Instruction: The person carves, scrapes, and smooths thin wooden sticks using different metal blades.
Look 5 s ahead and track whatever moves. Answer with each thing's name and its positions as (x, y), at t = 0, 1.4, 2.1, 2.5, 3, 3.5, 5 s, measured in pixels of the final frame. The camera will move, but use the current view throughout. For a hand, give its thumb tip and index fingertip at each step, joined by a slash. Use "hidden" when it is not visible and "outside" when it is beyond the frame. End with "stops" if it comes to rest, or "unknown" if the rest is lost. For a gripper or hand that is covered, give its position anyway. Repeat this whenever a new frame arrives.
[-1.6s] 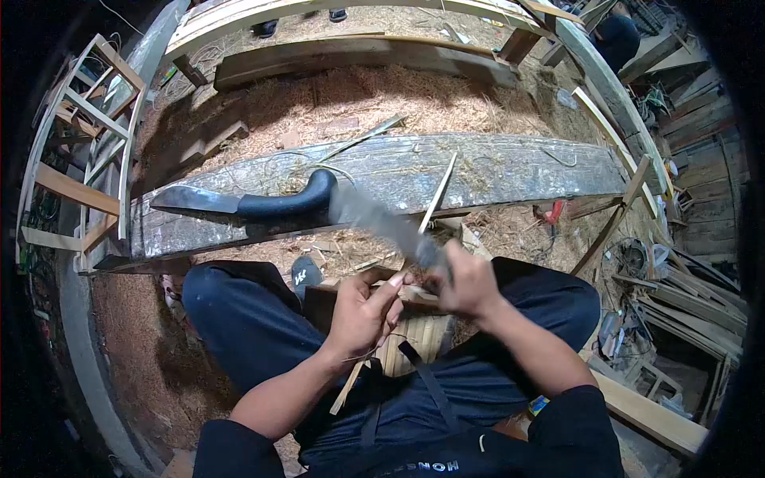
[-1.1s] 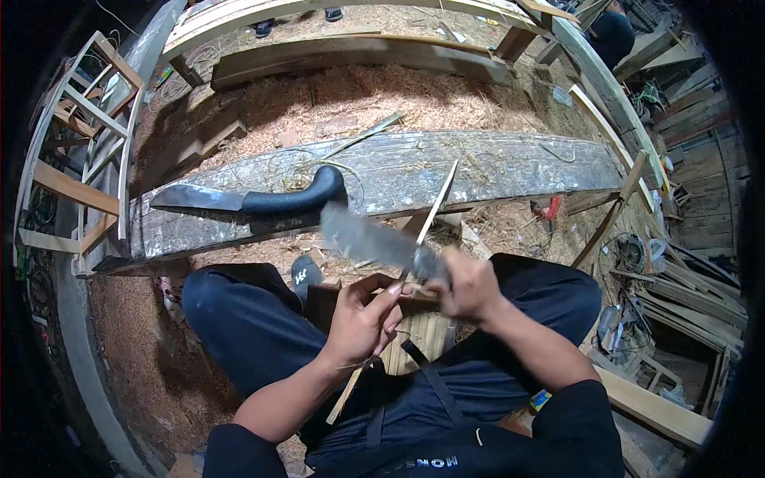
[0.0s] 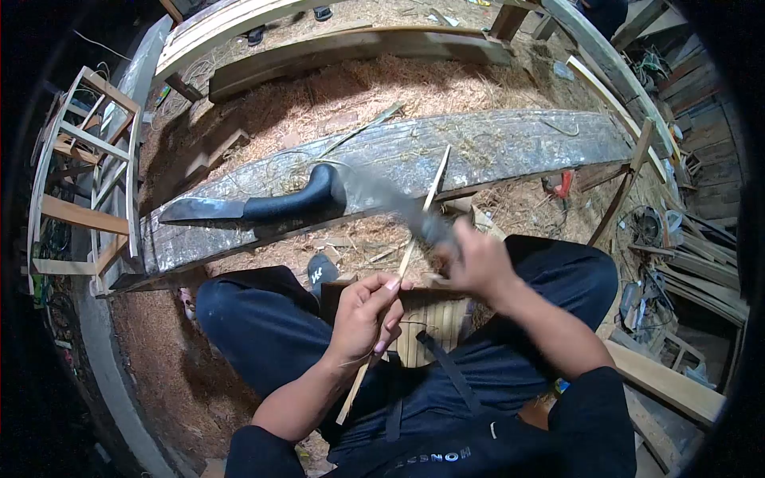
thin wooden stick: (402, 271) (415, 235) (410, 250) (413, 254) (414, 252) (412, 251) (430, 250)
flat rectangular metal blade: (412, 215) (430, 197) (430, 196) (426, 202) (422, 213) (434, 200) (505, 119)
left hand: (393, 279)/(409, 287) (407, 237)/(427, 244) (402, 261)/(419, 266) (408, 265)/(423, 271) (404, 262)/(421, 269) (404, 261)/(420, 269) (414, 275)/(429, 284)
right hand: (436, 243)/(457, 236) (450, 228)/(479, 219) (454, 223)/(482, 217) (452, 229)/(482, 222) (451, 229)/(483, 224) (455, 229)/(487, 220) (504, 159)/(501, 187)

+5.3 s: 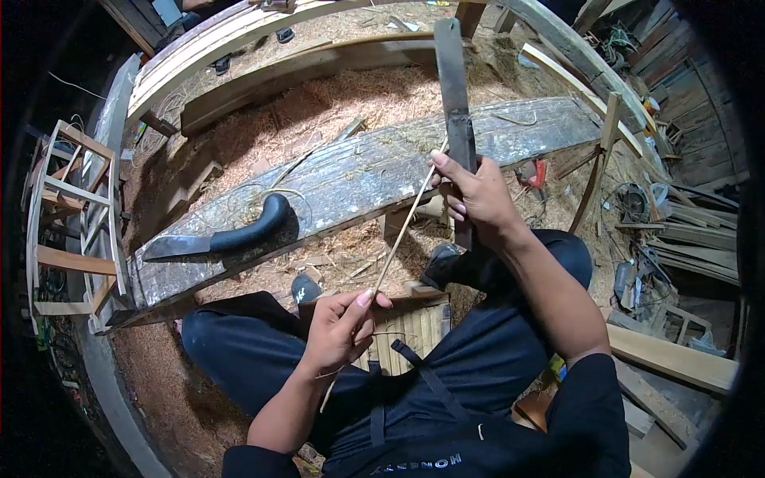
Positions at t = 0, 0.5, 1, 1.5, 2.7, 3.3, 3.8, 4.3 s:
thin wooden stick: (386, 265) (333, 220) (250, 173) (294, 110) (280, 124) (323, 120) (312, 131) (318, 137)
flat rectangular metal blade: (458, 119) (472, 125) (415, 145) (349, 177) (383, 171) (385, 181) (355, 171) (379, 174)
left hand: (364, 293)/(387, 304) (230, 294)/(256, 254) (90, 201)/(133, 180) (182, 28)/(217, 55) (161, 62)/(203, 98) (164, 77)/(219, 111) (158, 78)/(213, 113) (158, 89)/(206, 124)
right hand: (434, 156)/(435, 176) (446, 136)/(440, 155) (400, 160)/(401, 189) (382, 227)/(369, 263) (396, 211)/(396, 245) (394, 214)/(386, 234) (389, 227)/(385, 242) (395, 216)/(397, 248)

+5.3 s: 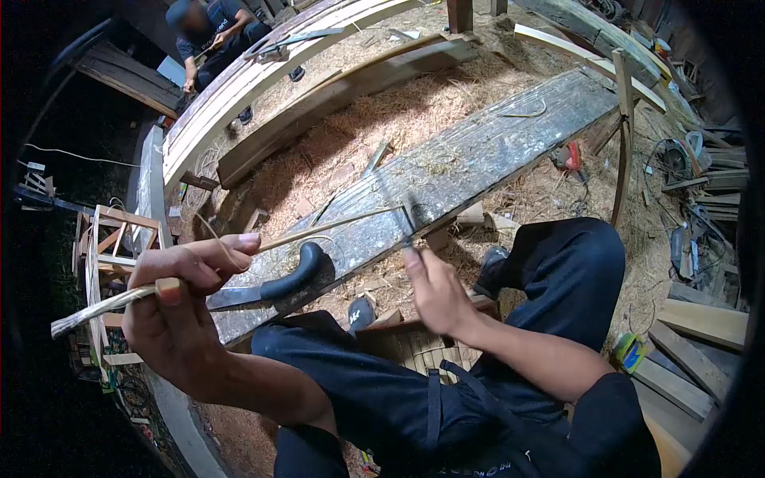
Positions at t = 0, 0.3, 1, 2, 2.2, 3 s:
thin wooden stick: (275, 243) (270, 245) (269, 247) (278, 232) (275, 234) (259, 229)
flat rectangular metal blade: (397, 217) (395, 214) (354, 230) (379, 212) (382, 214) (401, 217)
left hand: (151, 280)/(196, 268) (151, 283)/(194, 270) (156, 277)/(195, 276) (158, 236)/(195, 239) (158, 246)/(197, 244) (152, 232)/(187, 229)
right hand: (407, 255)/(410, 278) (407, 245)/(410, 275) (382, 272)/(389, 283) (386, 255)/(399, 274) (393, 251)/(400, 277) (408, 241)/(419, 270)

